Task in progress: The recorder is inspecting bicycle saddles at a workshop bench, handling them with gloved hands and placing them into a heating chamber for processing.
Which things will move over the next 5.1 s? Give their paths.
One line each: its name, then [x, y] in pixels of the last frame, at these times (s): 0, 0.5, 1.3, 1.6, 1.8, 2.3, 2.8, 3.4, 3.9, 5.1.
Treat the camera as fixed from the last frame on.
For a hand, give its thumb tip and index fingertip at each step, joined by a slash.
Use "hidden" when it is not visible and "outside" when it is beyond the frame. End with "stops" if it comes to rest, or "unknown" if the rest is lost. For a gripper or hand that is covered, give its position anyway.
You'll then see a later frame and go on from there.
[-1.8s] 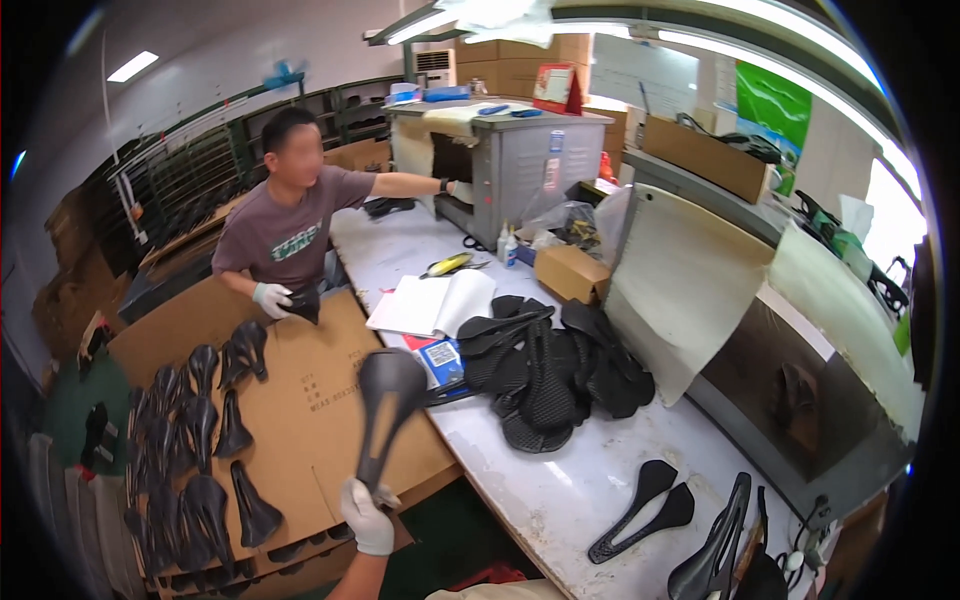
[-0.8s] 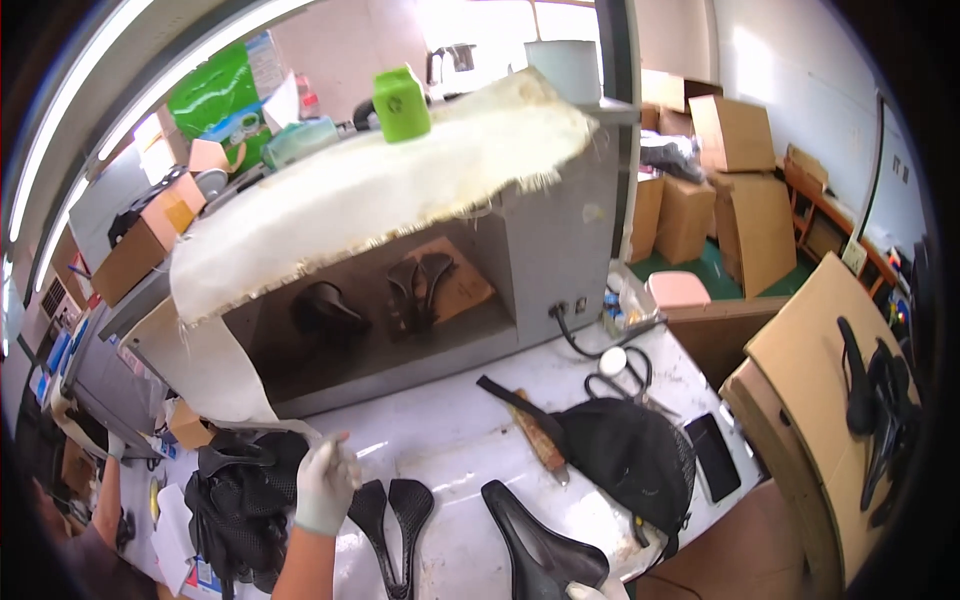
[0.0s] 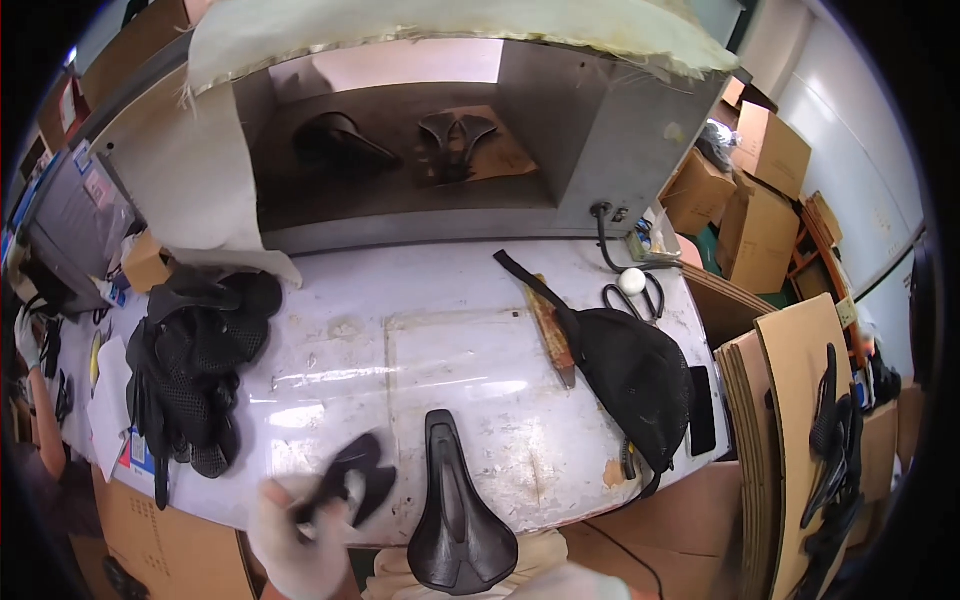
black saddle shell with rails: [456, 517] [451, 526] [447, 508] [448, 503] [448, 497] [454, 535] [453, 528] stops
black honeycomb saddle pad: [345, 483] [445, 491] [450, 501] [450, 499] [450, 496] [453, 518] [462, 525] [462, 523] [467, 525] [451, 524]
left hand: [331, 501]/[282, 460] [428, 519]/[414, 462] [432, 520]/[424, 467] [441, 527]/[430, 476] [443, 518]/[431, 467] [444, 503]/[437, 449] [443, 487]/[446, 434] [442, 484]/[442, 437] [442, 488]/[446, 440] outside/[425, 553]
right hand: outside/[494, 599] [478, 516]/[473, 466] [480, 526]/[473, 475] [471, 526]/[469, 472] [468, 528]/[468, 469] [465, 517]/[469, 470] [509, 598]/[484, 560] [513, 599]/[485, 565] [493, 593]/[480, 548] [504, 572]/[482, 555]

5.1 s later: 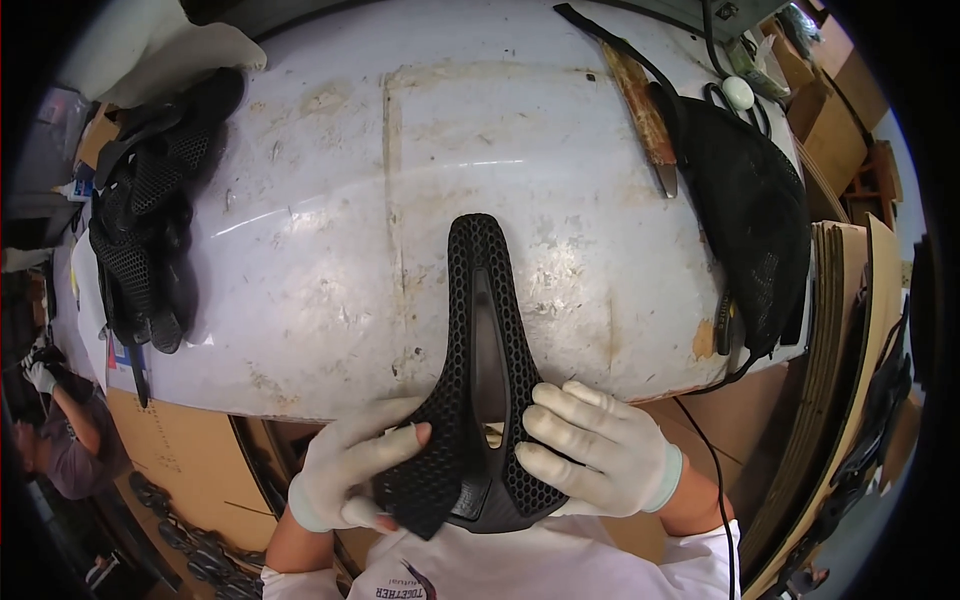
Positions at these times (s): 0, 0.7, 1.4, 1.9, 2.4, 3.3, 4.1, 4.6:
black saddle shell with rails: [487, 402] [486, 399] [475, 403] [479, 401] [472, 431] [482, 410] [406, 478] [419, 500]
black honeycomb saddle pad: [483, 390] [480, 387] [472, 391] [475, 389] [469, 422] [481, 394] [417, 497] [423, 524]
left hand: [431, 537]/[442, 440] [441, 528]/[453, 462] [432, 486]/[448, 472] [460, 487]/[447, 422] [465, 422]/[448, 349] [478, 457]/[473, 416] [428, 500]/[412, 457] [438, 518]/[421, 478]
right hand: [551, 473]/[525, 447] [549, 470]/[523, 448] [545, 485]/[513, 457] [542, 482]/[515, 453] [546, 496]/[517, 485] [487, 506]/[470, 428] [399, 529]/[441, 489] [416, 553]/[459, 510]

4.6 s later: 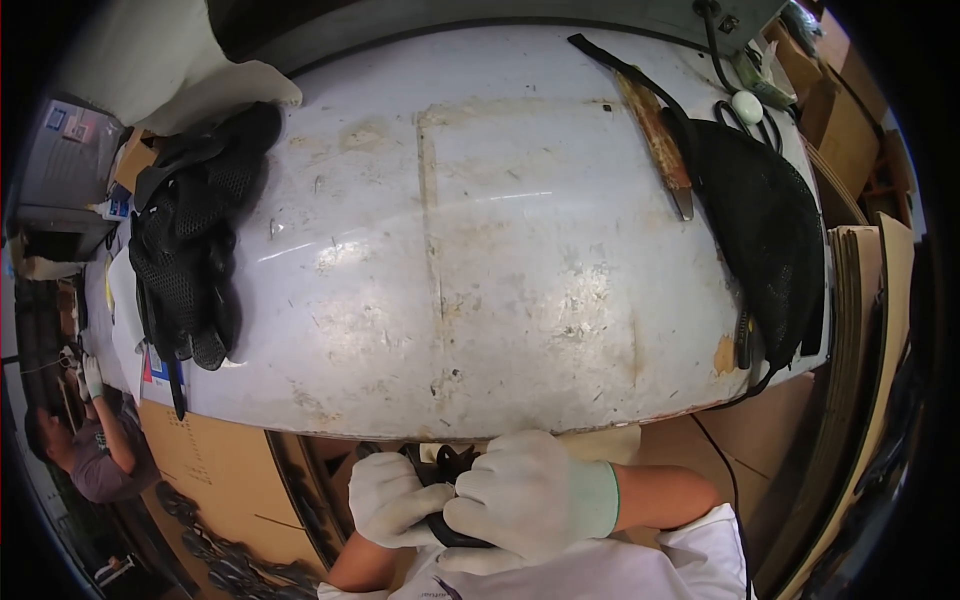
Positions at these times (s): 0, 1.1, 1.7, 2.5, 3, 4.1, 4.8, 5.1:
black saddle shell with rails: [450, 510] [436, 510] [429, 474] [471, 459] [468, 436] [439, 446] [427, 449] [428, 444]
black honeycomb saddle pad: [453, 532] [440, 529] [327, 480] [449, 474] [471, 472] [441, 500] [417, 505] [415, 496]
left hand: [467, 529]/[453, 490] [452, 528]/[440, 491] [502, 531]/[484, 474] [339, 469]/[395, 433] [354, 474]/[398, 455] [389, 524]/[391, 496] [412, 522]/[371, 498] [414, 533]/[370, 488]
right hand: [444, 558]/[487, 519] [436, 558]/[480, 520] [497, 529]/[540, 501] [615, 490]/[623, 459] [558, 494]/[573, 431] [480, 498]/[544, 474] [453, 512]/[529, 470] [451, 502]/[529, 459]

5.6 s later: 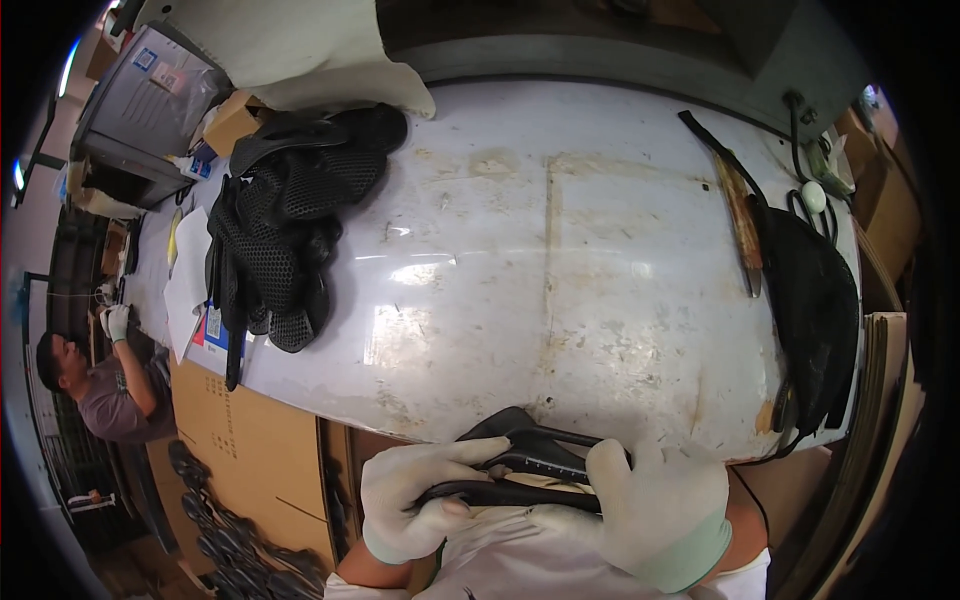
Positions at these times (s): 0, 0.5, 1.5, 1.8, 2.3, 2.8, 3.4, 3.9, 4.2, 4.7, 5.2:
black saddle shell with rails: [522, 457] [526, 453] [575, 408] [571, 410] [549, 430] [563, 509] [570, 496] [571, 496] [575, 449] stops
black honeycomb saddle pad: [510, 495] [508, 495] [565, 397] [575, 406] [540, 418] [557, 512] [553, 529] [559, 529] [599, 499] [618, 489] [607, 490]
left hand: [484, 505]/[478, 474] [526, 511]/[477, 478] [552, 525]/[533, 393] [579, 539]/[581, 409] [536, 501]/[545, 445] [524, 546]/[552, 515] [534, 548]/[542, 510] [542, 546]/[551, 504] [572, 530]/[571, 479] [584, 528]/[591, 478] [581, 521]/[580, 474]
right hand: [535, 513]/[613, 477] [544, 500]/[618, 479] [620, 459]/[610, 405] [592, 473]/[588, 417] [622, 473]/[649, 380] [605, 535]/[611, 503] [600, 543]/[599, 504] [594, 549]/[592, 512] [588, 516]/[612, 465] [596, 503]/[633, 463] [607, 500]/[618, 469]

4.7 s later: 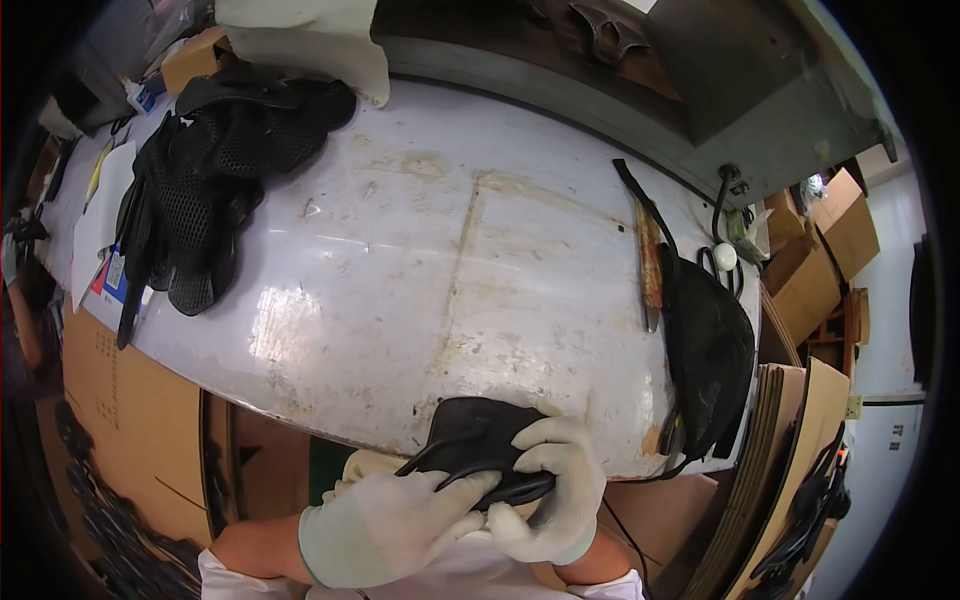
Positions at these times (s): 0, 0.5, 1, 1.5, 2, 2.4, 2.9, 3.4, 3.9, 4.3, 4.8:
black saddle shell with rails: [473, 447] [467, 443] [473, 450] [464, 446] [461, 519] [483, 516] [474, 502] [483, 514] [483, 513] [477, 513] [484, 503]
black honeycomb saddle pad: [510, 492] [499, 492] [503, 497] [482, 482] [476, 531] [482, 528] [473, 514] [480, 525] [479, 524] [474, 524] [484, 511]
left hand: [476, 529]/[481, 480] [474, 521]/[470, 475] [478, 531]/[471, 482] [461, 505]/[455, 466] [418, 556]/[438, 476] [473, 504]/[464, 473] [458, 497]/[441, 454] [487, 523]/[473, 464] [482, 516]/[465, 471] [476, 487]/[457, 483] [407, 475]/[421, 458]
right hand: [489, 504]/[527, 467] [500, 501]/[512, 471] [485, 512]/[510, 474] [467, 497]/[499, 439] [499, 530]/[497, 505] [497, 506]/[505, 492] [490, 473]/[496, 453] [502, 509]/[513, 468] [502, 508]/[510, 471] [520, 475]/[504, 473] [559, 458]/[494, 440]

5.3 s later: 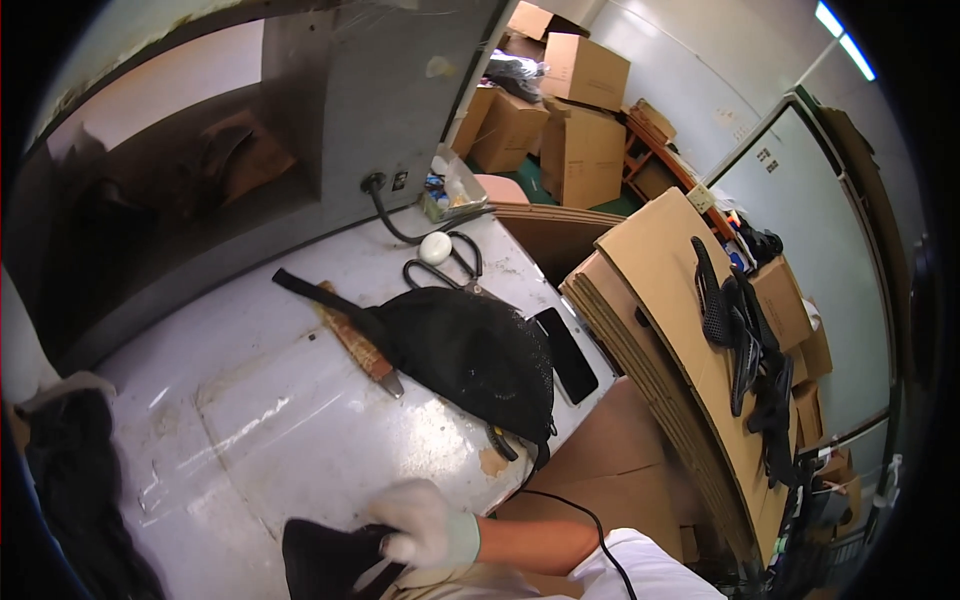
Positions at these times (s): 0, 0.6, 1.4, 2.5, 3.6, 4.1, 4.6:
black saddle shell with rails: [342, 559] [577, 317] hidden hidden hidden hidden hidden
black honeycomb saddle pad: [333, 562] [577, 299] hidden hidden hidden hidden hidden
black honeycomb saddle pad: [222, 157] [222, 157] [222, 157] [222, 157] [197, 509] [198, 523] [198, 523]
black honeycomb saddle pad: hidden hidden hidden [233, 500] [247, 227] [198, 166] [198, 166]
left hand: outside [279, 588]/[261, 557] [209, 565]/[199, 551] [218, 568]/[180, 494] [274, 582]/[209, 558] outside/[207, 596] outside/[217, 595]
right hand: [375, 566]/[379, 535] [588, 444]/[547, 455] [514, 466]/[504, 453] [337, 502]/[307, 464] [380, 233]/[352, 261] [189, 216]/[192, 214] [175, 215]/[175, 219]

